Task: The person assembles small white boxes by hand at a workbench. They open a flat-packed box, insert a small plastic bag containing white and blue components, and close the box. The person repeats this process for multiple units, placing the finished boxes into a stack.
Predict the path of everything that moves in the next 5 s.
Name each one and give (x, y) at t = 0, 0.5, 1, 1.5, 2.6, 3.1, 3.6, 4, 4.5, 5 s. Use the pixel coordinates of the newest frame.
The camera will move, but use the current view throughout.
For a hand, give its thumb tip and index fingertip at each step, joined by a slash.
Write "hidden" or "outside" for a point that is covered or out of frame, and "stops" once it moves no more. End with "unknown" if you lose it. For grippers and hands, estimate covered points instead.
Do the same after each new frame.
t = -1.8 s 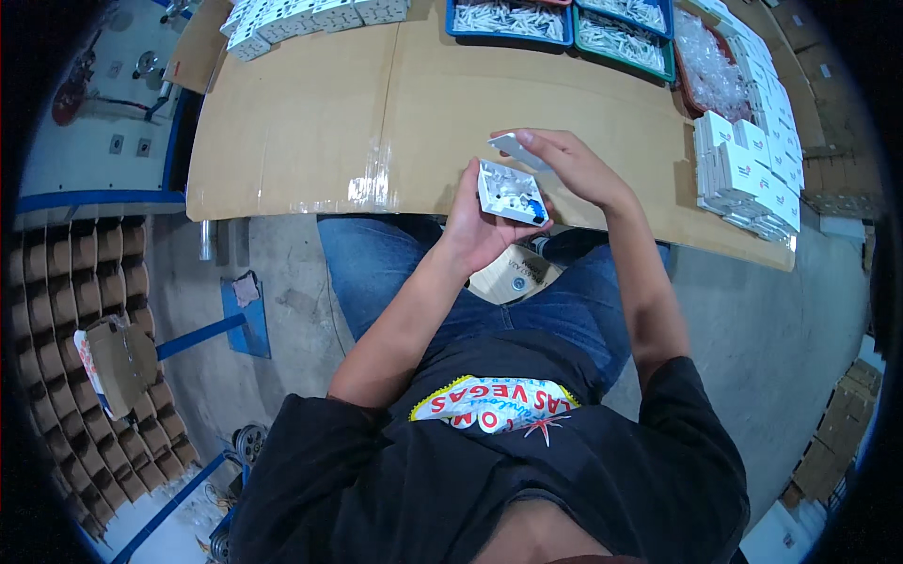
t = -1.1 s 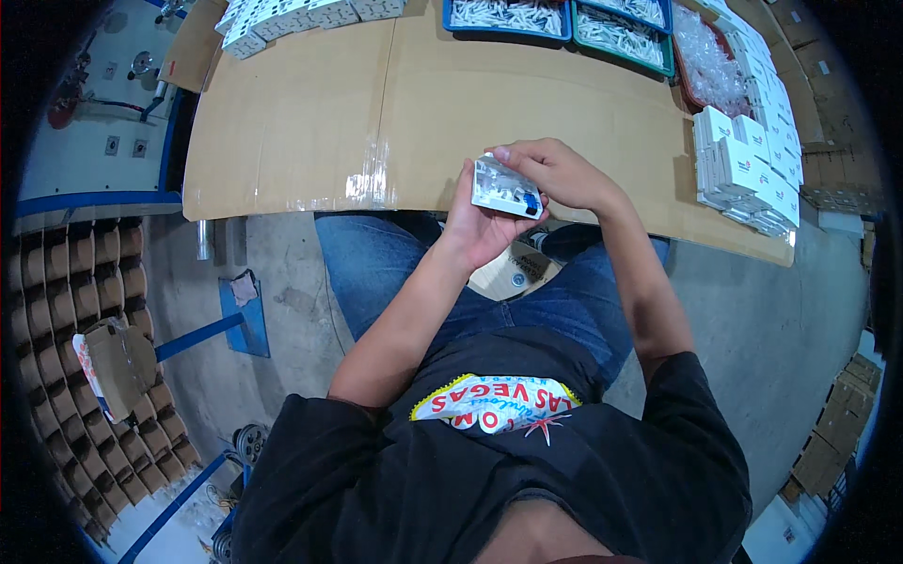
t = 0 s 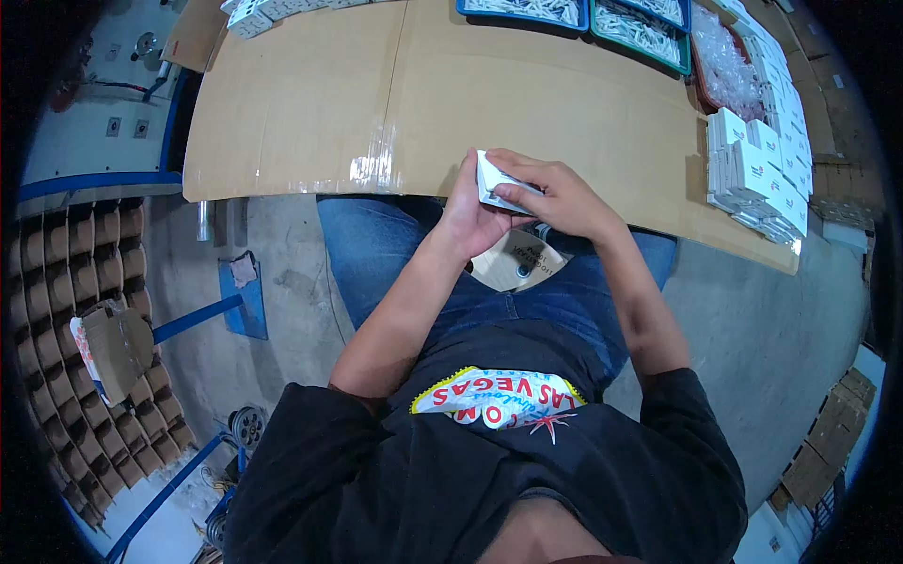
small white box: (505, 183) (504, 176) (518, 165) (521, 151) (532, 161) (530, 150) (524, 152) (523, 155) (519, 159) (520, 163)
left hand: (473, 147)/(522, 156) (470, 137)/(517, 146) (507, 153)/(515, 143) (496, 141)/(511, 132) (525, 170)/(525, 148) (518, 158)/(514, 131) (513, 161)/(510, 137) (512, 164)/(509, 143) (518, 170)/(515, 151) (523, 172)/(520, 156)
right hand: (503, 191)/(492, 158) (493, 211)/(484, 147) (532, 167)/(538, 130) (542, 156)/(546, 131) (537, 172)/(544, 147) (536, 172)/(538, 149) (530, 171)/(531, 151) (525, 173)/(527, 144) (523, 175)/(528, 151) (525, 175)/(529, 153)

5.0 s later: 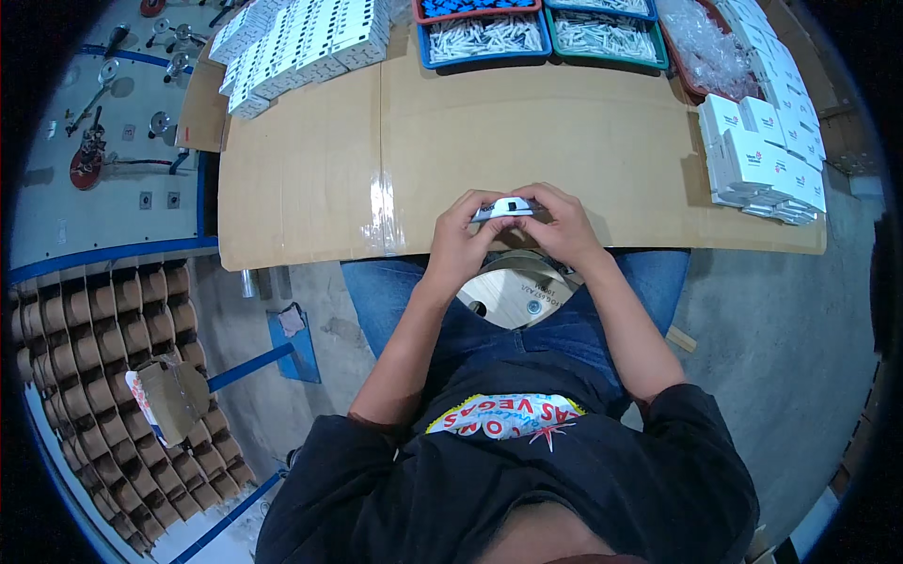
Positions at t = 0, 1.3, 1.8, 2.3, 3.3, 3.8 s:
small white box: (506, 209) (513, 205) (507, 204) (506, 206) (496, 175) (538, 164)
left hand: (509, 218)/(505, 202) (511, 220)/(509, 199) (502, 216)/(502, 197) (501, 216)/(500, 198) (497, 205)/(490, 177) (507, 222)/(510, 209)
right hand: (514, 220)/(515, 197) (519, 218)/(518, 201) (515, 218)/(512, 196) (514, 218)/(511, 199) (518, 197)/(527, 160) (544, 183)/(545, 150)

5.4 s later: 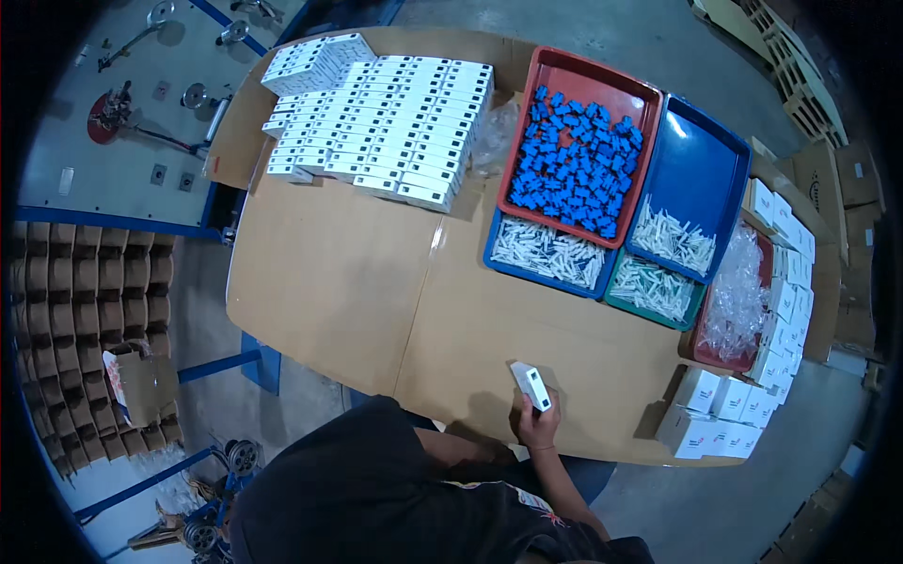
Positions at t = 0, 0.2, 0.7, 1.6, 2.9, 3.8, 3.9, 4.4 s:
small white box: (531, 385) (529, 385) (537, 377) (407, 114) (346, 56) hidden hidden hidden
left hand: (531, 451)/(523, 451) (535, 437)/(526, 436) (538, 436)/(528, 430) (387, 286)/(374, 274) (390, 292)/(373, 278) (407, 290)/(396, 275) (437, 309)/(437, 298) (526, 407)/(531, 399)
right hand: (527, 397)/(538, 388) (526, 395)/(536, 386) (537, 384)/(548, 374) (452, 113)/(466, 94) (388, 100)/(399, 94) (515, 402)/(520, 394) (515, 406)/(521, 397) (739, 402)/(749, 396)

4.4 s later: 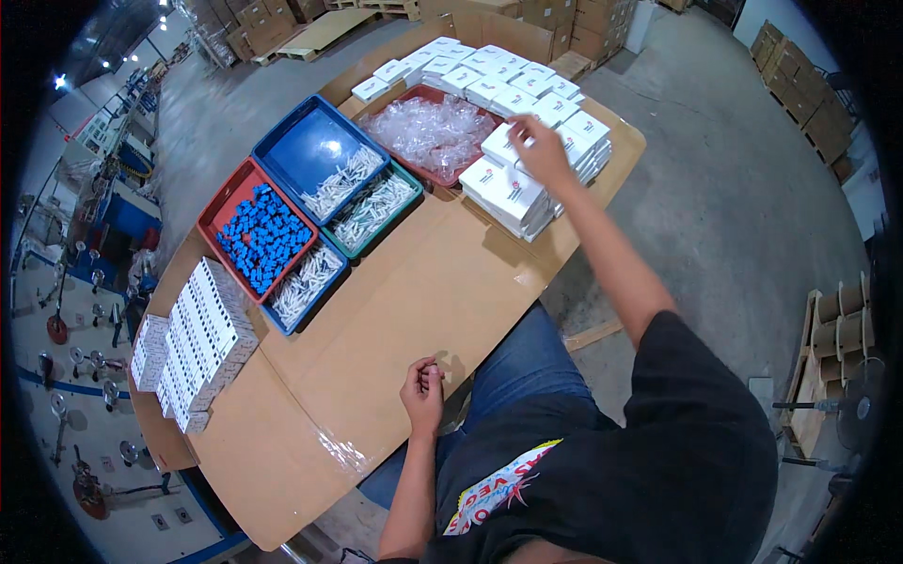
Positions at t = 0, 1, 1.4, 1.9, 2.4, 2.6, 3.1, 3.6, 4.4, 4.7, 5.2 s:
small white box: (555, 110) (568, 72) (525, 70) (397, 344) (358, 380) (353, 386) (349, 390) (353, 389) (358, 389) (361, 384) (353, 382)
left hand: (436, 366)/(435, 359) (448, 365)/(444, 360) (442, 360)/(440, 354) (363, 355)/(376, 320) (340, 372)/(370, 344) (338, 377)/(364, 351) (339, 382)/(362, 359) (342, 381)/(362, 359) (347, 381)/(366, 362) (351, 376)/(363, 357) (352, 373)/(340, 357)
right hand: (513, 135)/(513, 123) (576, 72)/(584, 72) (546, 86)/(555, 69) (409, 314)/(387, 297) (377, 398)/(340, 365) (373, 403)/(340, 369) (368, 401)/(342, 367) (371, 397)/(348, 367) (375, 389)/(352, 367) (378, 375)/(356, 366) (370, 385)/(353, 357)

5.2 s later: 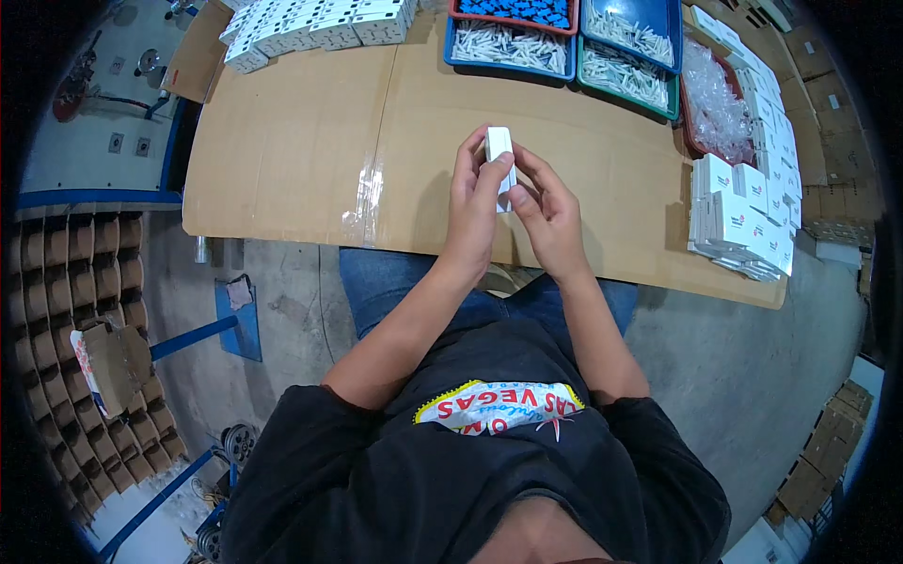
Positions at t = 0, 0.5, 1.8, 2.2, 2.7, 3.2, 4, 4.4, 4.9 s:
small white box: (501, 166) (523, 179) (520, 175) (516, 170) (511, 164) (531, 161) (528, 170) (543, 174) (523, 181)
left hand: (502, 157)/(493, 132) (491, 143)/(508, 136) (508, 157)/(534, 165) (512, 160)/(512, 146) (527, 172)/(489, 125) (547, 193)/(513, 129) (543, 200)/(509, 134) (555, 231)/(520, 119) (503, 162)/(528, 161)
right hand: (510, 187)/(510, 145) (522, 179)/(534, 141) (524, 188)/(525, 144) (539, 179)/(538, 135) (521, 189)/(522, 142) (541, 198)/(545, 140) (553, 200)/(541, 144) (567, 171)/(549, 135) (522, 224)/(540, 136)

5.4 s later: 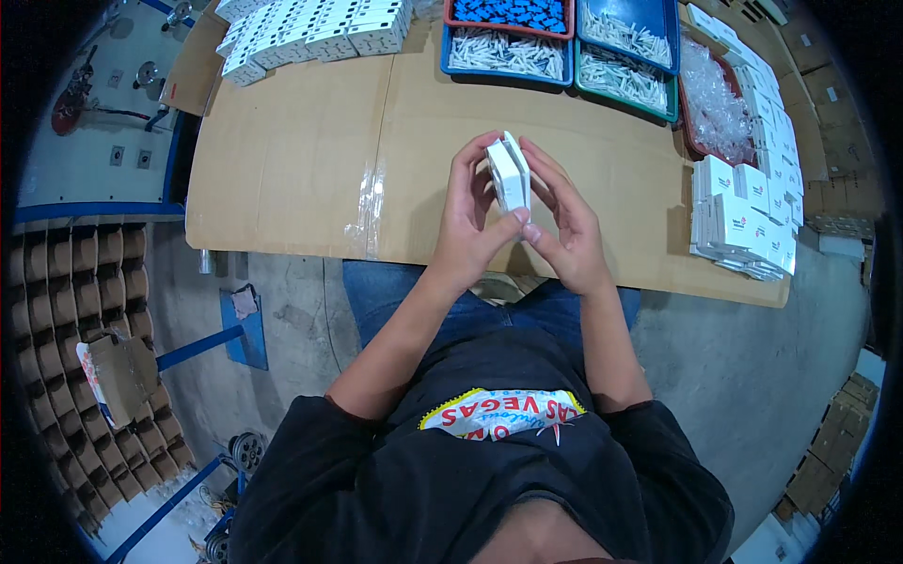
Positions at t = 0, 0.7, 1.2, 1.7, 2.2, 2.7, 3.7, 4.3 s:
small white box: (509, 176) (494, 179) (500, 183) (496, 184) (505, 186) (504, 182) (493, 186) (501, 198)
left hand: (522, 212)/(492, 136) (455, 159)/(502, 159) (477, 167)/(506, 172) (478, 170)/(502, 171) (494, 177)/(488, 150) (513, 186)/(472, 141) (467, 168)/(476, 149) (455, 168)/(514, 178)
right hand: (521, 231)/(525, 155) (504, 226)/(508, 169) (501, 217)/(509, 165) (499, 219)/(506, 167) (507, 205)/(515, 167) (510, 207)/(517, 161) (525, 203)/(513, 164) (502, 213)/(499, 180)

